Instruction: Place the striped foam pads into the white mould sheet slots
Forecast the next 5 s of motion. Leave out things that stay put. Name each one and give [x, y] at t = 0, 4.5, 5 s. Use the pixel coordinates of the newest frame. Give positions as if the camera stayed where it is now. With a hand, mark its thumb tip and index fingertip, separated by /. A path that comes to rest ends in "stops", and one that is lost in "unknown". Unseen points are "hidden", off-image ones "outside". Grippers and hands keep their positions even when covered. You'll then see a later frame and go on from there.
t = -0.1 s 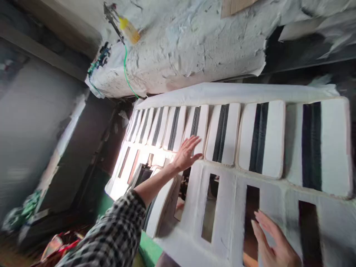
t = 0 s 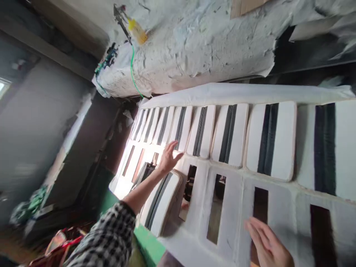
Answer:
white foam pad with black stripe: [160, 200] [120, 163] [123, 163]
left hand: [183, 156]/[179, 146] [112, 157]/[119, 157] [113, 160]/[119, 158]
right hand: [248, 224]/[247, 219] [117, 160]/[126, 160] [122, 161]/[127, 161]

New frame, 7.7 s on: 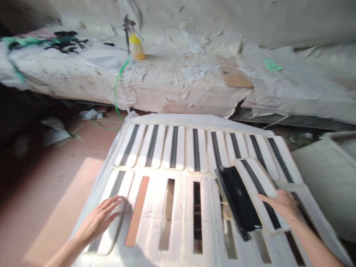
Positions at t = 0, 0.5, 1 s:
left hand: [122, 211]/[125, 201] [113, 216]/[122, 197] [109, 220]/[119, 197]

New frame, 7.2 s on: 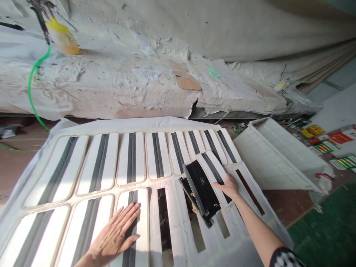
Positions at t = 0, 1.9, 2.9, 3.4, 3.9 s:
white foam pad with black stripe: [216, 177] hidden [165, 228] [169, 226] [172, 221]
left hand: [136, 236]/[141, 211] [145, 221]/[145, 199] [158, 219]/[159, 199] [175, 214]/[173, 195] [176, 213]/[175, 194]

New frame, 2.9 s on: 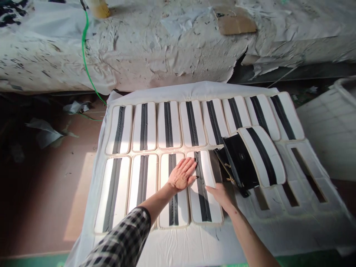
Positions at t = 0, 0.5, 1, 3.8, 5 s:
white foam pad with black stripe: [263, 155] [263, 155] [259, 154] [244, 186] [233, 186]
left hand: [194, 179]/[195, 163] [210, 178]/[209, 162] [211, 177]/[211, 162] [211, 177]/[209, 161] [217, 175]/[216, 160]
right hand: [205, 187]/[204, 185] [216, 187]/[218, 191] [270, 158]/[271, 157] [255, 197]/[250, 197] [239, 186]/[235, 185]

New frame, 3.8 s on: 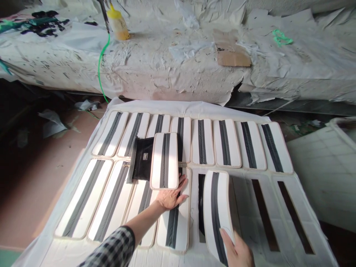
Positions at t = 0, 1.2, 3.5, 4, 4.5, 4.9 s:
white foam pad with black stripe: [217, 215] [208, 213] [208, 216] stops
white foam pad with black stripe: [165, 160] [165, 160] [192, 164] [211, 185] [228, 205] [240, 219]
left hand: [186, 198]/[187, 180] [193, 197]/[195, 181] unknown
right hand: [224, 231]/[222, 230] [213, 214]/[211, 212] [198, 191]/[196, 188] unknown

